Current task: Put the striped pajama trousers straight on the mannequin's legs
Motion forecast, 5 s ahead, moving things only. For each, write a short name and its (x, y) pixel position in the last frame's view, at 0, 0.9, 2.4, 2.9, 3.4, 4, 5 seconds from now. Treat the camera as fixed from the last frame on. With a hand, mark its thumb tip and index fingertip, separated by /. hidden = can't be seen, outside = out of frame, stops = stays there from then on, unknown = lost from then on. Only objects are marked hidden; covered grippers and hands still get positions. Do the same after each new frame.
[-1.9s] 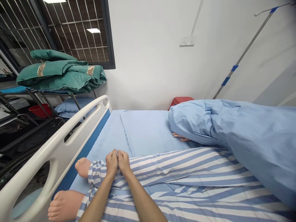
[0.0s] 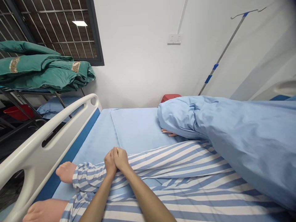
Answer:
blue and white striped pajama trousers: (169, 182) (169, 183) (175, 182) (177, 182) (175, 185) (181, 186) (186, 185)
left hand: (114, 150)/(116, 157) (121, 147)/(124, 154) (140, 143)/(142, 149) (144, 139)/(146, 146) (150, 142)/(152, 149) (158, 139)/(159, 145) (167, 136)/(168, 141)
right hand: (115, 147)/(114, 155) (124, 145)/(124, 153) (143, 138)/(143, 145) (148, 139)/(147, 146) (153, 137)/(154, 145) (162, 136)/(162, 143) (172, 135)/(172, 143)

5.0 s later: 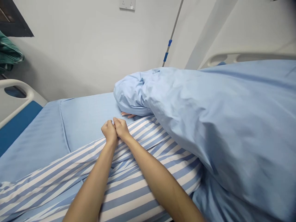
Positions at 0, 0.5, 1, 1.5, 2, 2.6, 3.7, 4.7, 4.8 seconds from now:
blue and white striped pajama trousers: (125, 168) (124, 168) (128, 166) (128, 168) (130, 169) (131, 167) (120, 174) (92, 185) (90, 186)
left hand: (111, 120)/(111, 126) (113, 121)/(114, 127) (119, 116)/(120, 122) (123, 118)/(124, 125) (125, 117)/(126, 122) (133, 112)/(135, 119) (129, 115)/(129, 121) (13, 177)/(20, 180) (11, 176)/(20, 179)
right hand: (114, 117)/(115, 126) (114, 117)/(117, 125) (123, 113)/(123, 121) (125, 112)/(126, 121) (128, 113)/(127, 120) (135, 109)/(136, 116) (143, 107)/(141, 114) (91, 125)/(96, 133) (45, 142)/(56, 151)

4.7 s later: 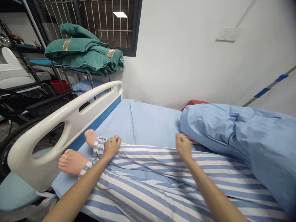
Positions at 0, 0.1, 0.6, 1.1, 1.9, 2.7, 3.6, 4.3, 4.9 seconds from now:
blue and white striped pajama trousers: (162, 182) (161, 181) (157, 178) (165, 181) (165, 183) (167, 183) (170, 184) (175, 187) (177, 189)
left hand: (118, 138)/(118, 142) (118, 137)/(118, 142) (115, 137)/(117, 140) (118, 131)/(118, 138) (123, 133)/(122, 139) (127, 136)/(129, 143) (135, 135)/(135, 142) (144, 135)/(144, 142) (148, 136)/(147, 142)
right hand: (176, 134)/(177, 142) (150, 131)/(150, 139) (119, 131)/(118, 139) (124, 130)/(122, 137) (125, 132)/(123, 139) (130, 132)/(130, 140) (137, 133)/(137, 141) (148, 133)/(147, 140) (152, 136)/(149, 143)

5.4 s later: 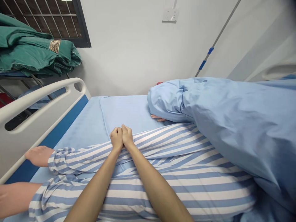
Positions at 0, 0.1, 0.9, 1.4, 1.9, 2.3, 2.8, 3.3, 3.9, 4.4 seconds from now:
blue and white striped pajama trousers: (148, 168) (148, 168) (151, 166) (152, 166) (158, 165) (156, 166) (159, 166) (160, 166) (164, 167) (164, 165)
left hand: (120, 128)/(120, 135) (120, 128)/(120, 135) (128, 125)/(130, 130) (130, 126)/(132, 132) (136, 120)/(137, 125) (139, 124)/(141, 130) (143, 122)/(144, 128) (149, 120)/(151, 126) (155, 118)/(156, 124) (160, 119)/(161, 125)
right hand: (123, 125)/(123, 132) (123, 125)/(122, 132) (132, 123)/(132, 129) (132, 122)/(132, 130) (140, 119)/(138, 126) (143, 118)/(142, 125) (146, 120)/(145, 128) (153, 117)/(151, 124) (158, 117)/(155, 124) (163, 114)/(161, 120)

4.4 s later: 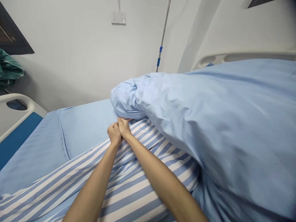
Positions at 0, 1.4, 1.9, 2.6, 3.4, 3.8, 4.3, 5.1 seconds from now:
blue and white striped pajama trousers: (124, 173) (129, 171) (131, 170) (118, 179) (88, 191) (72, 201) (78, 198) (85, 193)
left hand: (116, 123)/(119, 129) (127, 117)/(129, 122) (134, 117)/(136, 121) (46, 155)/(46, 166) (24, 175)/(27, 184) (8, 180)/(23, 181) (10, 172)/(15, 182) (30, 165)/(38, 171)
right hand: (118, 117)/(117, 124) (128, 114)/(127, 121) (132, 108)/(132, 116) (134, 112)/(135, 119) (44, 154)/(54, 161) (1, 179)/(9, 190) (21, 167)/(24, 179) (27, 167)/(29, 177)

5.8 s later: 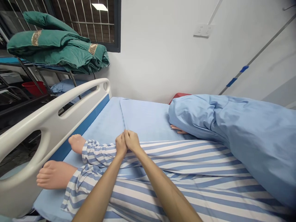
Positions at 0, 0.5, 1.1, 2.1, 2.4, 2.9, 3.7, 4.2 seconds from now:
blue and white striped pajama trousers: (164, 176) (168, 179) (169, 178) (175, 179) (175, 179) (178, 178) (186, 180) (182, 179)
left hand: (125, 132)/(127, 139) (132, 129)/(133, 136) (134, 132)/(136, 139) (147, 131)/(147, 139) (148, 131)/(149, 139) (154, 130)/(154, 137) (167, 123)/(167, 132) (164, 129)/(166, 137)
right hand: (125, 130)/(126, 138) (136, 131)/(133, 138) (138, 129)/(138, 137) (150, 127)/(149, 135) (151, 132)/(148, 139) (159, 129)/(156, 136) (171, 128)/(167, 135) (169, 128)/(165, 135)

